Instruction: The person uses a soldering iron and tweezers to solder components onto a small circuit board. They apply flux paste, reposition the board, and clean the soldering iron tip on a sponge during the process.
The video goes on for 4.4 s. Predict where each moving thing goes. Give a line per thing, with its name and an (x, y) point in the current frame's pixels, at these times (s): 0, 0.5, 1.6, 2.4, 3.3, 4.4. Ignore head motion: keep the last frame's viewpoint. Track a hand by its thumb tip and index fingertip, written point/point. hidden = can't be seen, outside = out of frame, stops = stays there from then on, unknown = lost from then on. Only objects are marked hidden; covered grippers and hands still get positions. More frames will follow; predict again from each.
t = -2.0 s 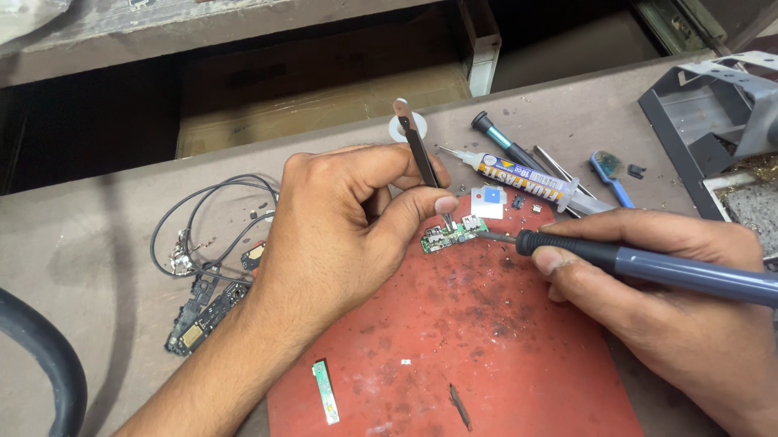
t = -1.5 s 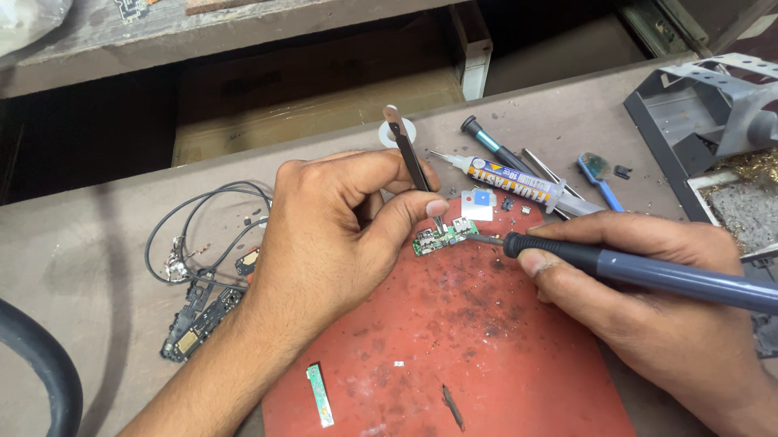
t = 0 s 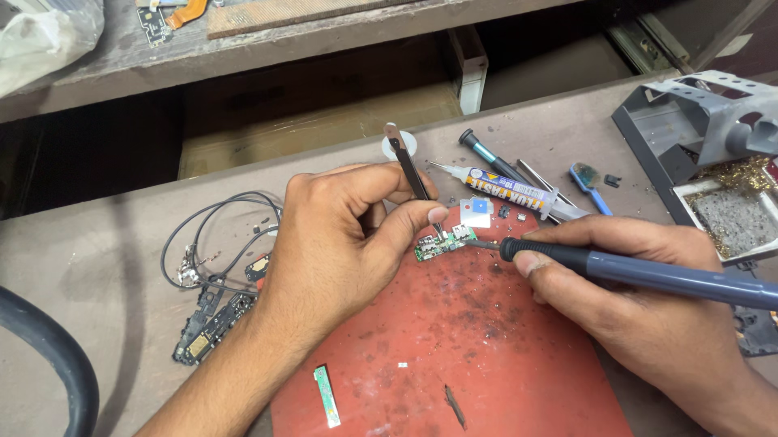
blue and black soldering iron: (619, 268) (618, 249) (614, 214) (606, 215) (603, 220) (603, 260)
right hand: (538, 266)/(533, 246) (525, 252)/(518, 237) (532, 234)/(529, 217) (527, 237)/(517, 222) (525, 239)/(518, 223) (518, 257)/(524, 233)

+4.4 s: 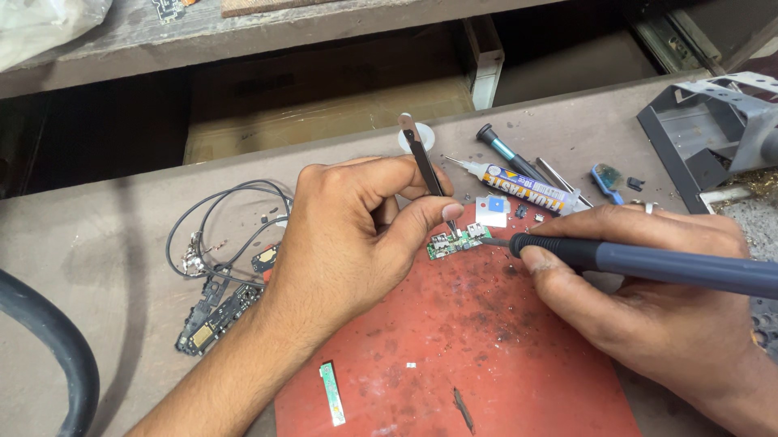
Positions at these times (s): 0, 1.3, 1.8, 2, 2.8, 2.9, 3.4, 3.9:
blue and black soldering iron: (627, 260) (640, 247) (638, 248) (638, 249) (640, 250) (641, 248) (637, 250) (643, 247)
right hand: (536, 254)/(543, 229) (552, 247)/(550, 226) (549, 248)/(549, 227) (548, 248)/(548, 226) (550, 248)/(549, 230) (546, 248)/(547, 229) (547, 250)/(546, 232) (556, 240)/(552, 227)

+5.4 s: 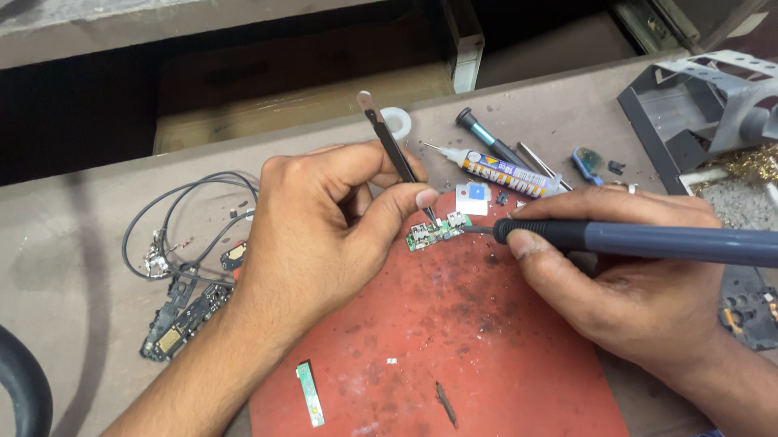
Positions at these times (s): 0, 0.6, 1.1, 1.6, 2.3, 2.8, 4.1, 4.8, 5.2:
left hand: (421, 191)/(409, 190) (420, 190)/(410, 185) (421, 192)/(411, 187) (418, 192)/(414, 184) (421, 192)/(413, 182) (419, 191)/(415, 183) (420, 190)/(413, 183) (419, 191)/(414, 183) (420, 189)/(418, 175)

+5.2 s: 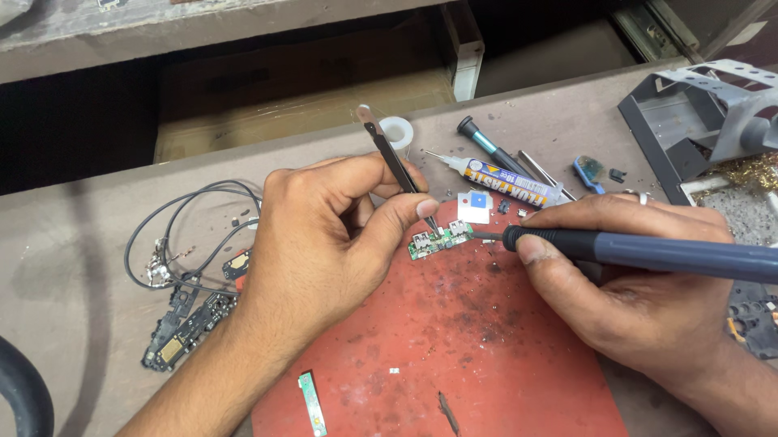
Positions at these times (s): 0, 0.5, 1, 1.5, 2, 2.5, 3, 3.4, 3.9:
blue and black soldering iron: (625, 249) (625, 248) (617, 264) (593, 267) stops
right hand: (533, 243)/(533, 223) (532, 245)/(532, 224) (521, 249)/(525, 224) (509, 266)/(502, 239) (502, 270)/(497, 250) stops

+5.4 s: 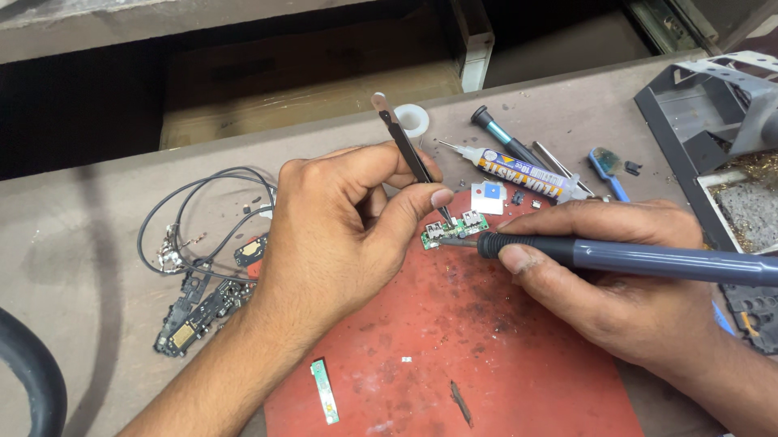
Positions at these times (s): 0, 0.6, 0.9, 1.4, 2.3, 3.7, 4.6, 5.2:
blue and black soldering iron: (603, 256) (600, 289) (600, 290) (600, 292) (609, 276) (608, 287) (605, 287) (612, 284)
right hand: (514, 253)/(508, 231) (508, 281)/(497, 243) (508, 288)/(500, 246) (508, 286)/(499, 245) (517, 268)/(516, 238) (509, 275)/(511, 241) (511, 285)/(504, 244) (516, 271)/(516, 237)

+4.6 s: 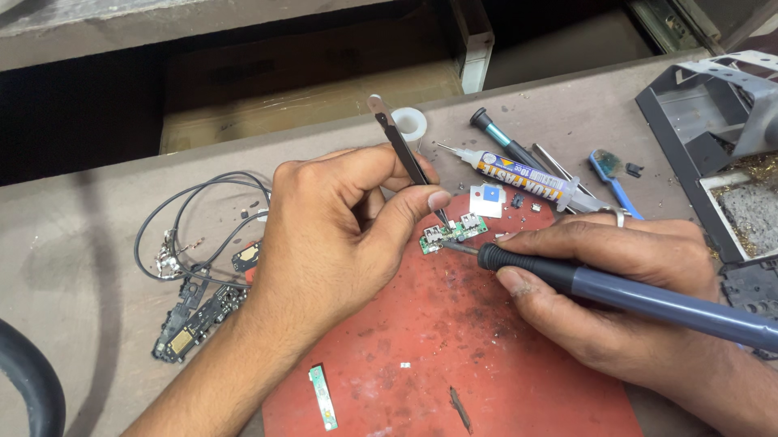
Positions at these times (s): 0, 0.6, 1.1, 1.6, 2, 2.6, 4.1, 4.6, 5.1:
black metal tweezers: (410, 161) (404, 157) (405, 157) (408, 153) (409, 153) (410, 156) (408, 156) (407, 156) (440, 111)
blue and black soldering iron: (605, 289) (612, 286) (633, 266) (621, 259) (614, 229) (614, 253) (612, 259) (641, 238) (702, 194)
left hand: (434, 194)/(428, 182) (431, 185)/(427, 179) (428, 186)/(425, 184) (430, 184)/(427, 178) (430, 184)/(428, 181) (433, 185)/(431, 181) (429, 187)/(429, 183) (428, 186)/(428, 183) (421, 187)/(430, 128)
right hand: (511, 287)/(504, 245) (516, 273)/(516, 239) (535, 250)/(537, 214) (518, 248)/(530, 219) (518, 235)/(524, 213) (512, 246)/(524, 219) (510, 250)/(513, 223) (551, 224)/(551, 204) (615, 185)/(610, 164)

